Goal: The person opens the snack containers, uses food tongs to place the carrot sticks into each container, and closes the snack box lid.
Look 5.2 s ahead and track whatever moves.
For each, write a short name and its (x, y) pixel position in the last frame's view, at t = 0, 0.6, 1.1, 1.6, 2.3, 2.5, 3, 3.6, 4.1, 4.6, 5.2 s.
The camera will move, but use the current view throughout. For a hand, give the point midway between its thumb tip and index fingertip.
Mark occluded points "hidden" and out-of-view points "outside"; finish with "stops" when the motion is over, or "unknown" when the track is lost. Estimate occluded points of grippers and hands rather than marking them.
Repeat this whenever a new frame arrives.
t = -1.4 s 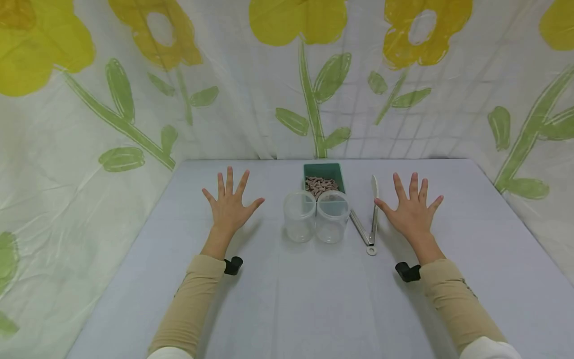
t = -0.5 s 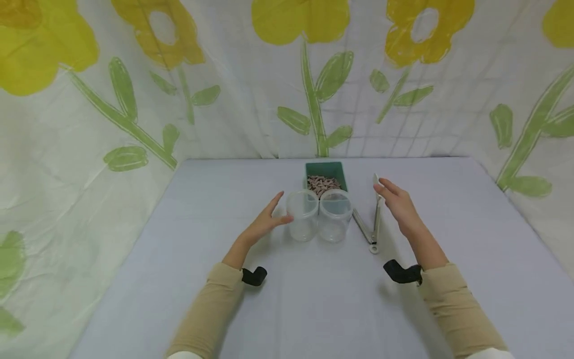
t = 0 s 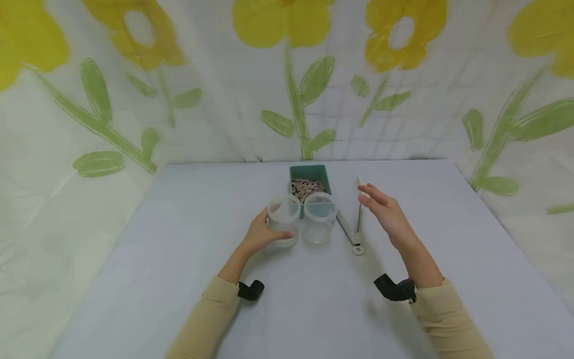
clear plastic jar: (284, 223) (290, 229) (303, 234) (307, 240) (304, 251) (303, 260) (301, 251) (306, 267) (296, 250) (300, 245) (297, 250)
round clear lid: (284, 207) (303, 221) (323, 229) (324, 234) (322, 245) (322, 252) (314, 232) (319, 247) (309, 235) (319, 235) (331, 231)
left hand: (283, 218) (286, 229) (300, 233) (300, 240) (304, 251) (309, 262) (307, 255) (312, 268) (301, 250) (298, 244) (296, 250)
right hand: (358, 191) (326, 215) (316, 223) (318, 231) (311, 242) (311, 252) (318, 229) (314, 246) (315, 232) (313, 229) (324, 228)

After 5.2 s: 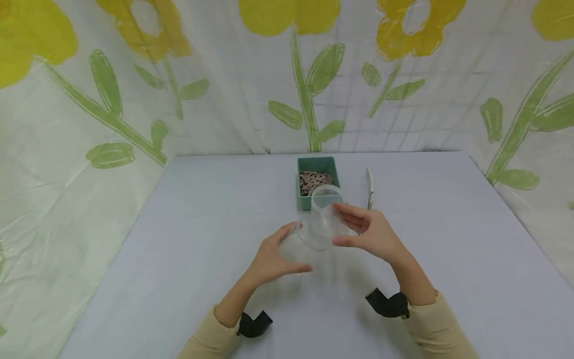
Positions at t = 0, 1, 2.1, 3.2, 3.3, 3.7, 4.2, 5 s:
clear plastic jar: (303, 243) (286, 213) stops
clear plastic jar: (326, 211) (326, 211) (326, 211) (327, 214) (329, 214) (346, 214) (330, 245) (311, 259)
round clear lid: (338, 225) (301, 267) (290, 268) stops
round clear lid: (327, 197) (327, 197) (327, 197) (328, 199) (330, 199) (356, 198) (350, 233) (330, 248)
left hand: (302, 243) (283, 212) (284, 213) (285, 215) (284, 215) (269, 215) (291, 231) (309, 255)
right hand: (330, 222) (293, 266) (280, 268) (327, 199) (329, 199) (356, 198) (344, 231) (331, 241)

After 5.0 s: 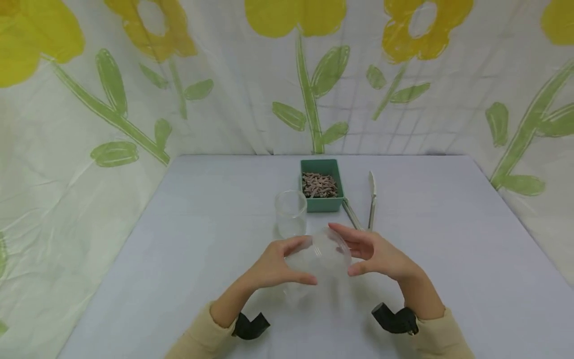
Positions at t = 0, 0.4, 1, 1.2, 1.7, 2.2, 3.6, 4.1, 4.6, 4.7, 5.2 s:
clear plastic jar: (314, 262) (309, 251) (310, 252) (310, 253) (312, 263) (311, 247) (323, 284) (340, 226) (343, 223) (341, 222) (336, 218)
round clear lid: (333, 251) (329, 244) (331, 247) (330, 249) (333, 259) (327, 238) (354, 262) (373, 234) (358, 263) (351, 270) (341, 268)
left hand: (312, 257) (307, 251) (308, 254) (309, 253) (312, 264) (309, 246) (333, 272) (337, 223) (339, 219) (337, 221) (331, 218)
right hand: (334, 244) (328, 236) (325, 245) (326, 246) (327, 254) (324, 231) (348, 258) (371, 232) (347, 262) (341, 267) (332, 269)

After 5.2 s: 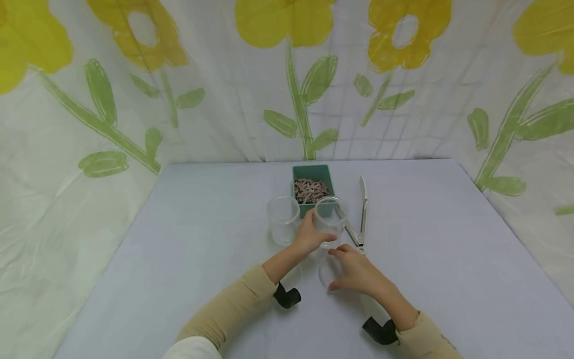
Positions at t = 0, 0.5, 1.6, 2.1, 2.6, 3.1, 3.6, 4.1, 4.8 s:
white-tipped metal tongs: (356, 221) (356, 221) (358, 220) (367, 208) (379, 195) (378, 194) (357, 175) (344, 179) (340, 180)
left hand: (324, 223) (317, 227) (271, 223) (280, 221) (275, 219) (274, 216) (282, 218) stops
right hand: (326, 273) (325, 273) (353, 217) (370, 222) (378, 198) (374, 193) (357, 177) (340, 177) (334, 183)

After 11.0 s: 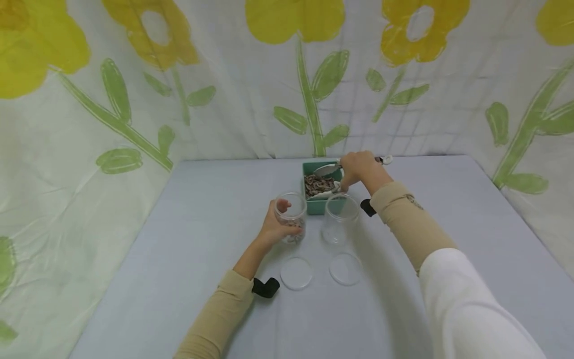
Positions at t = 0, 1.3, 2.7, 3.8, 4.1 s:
white-tipped metal tongs: (343, 177) (347, 177) (345, 179) (327, 190) (346, 159)
bunch of brownish snack sticks: hidden (317, 177) (306, 181) (299, 211) (293, 220)
left hand: (290, 216) (290, 215) (292, 207) (300, 213) (284, 207)
right hand: (341, 181) (347, 182) (343, 179) (325, 194) (341, 160)

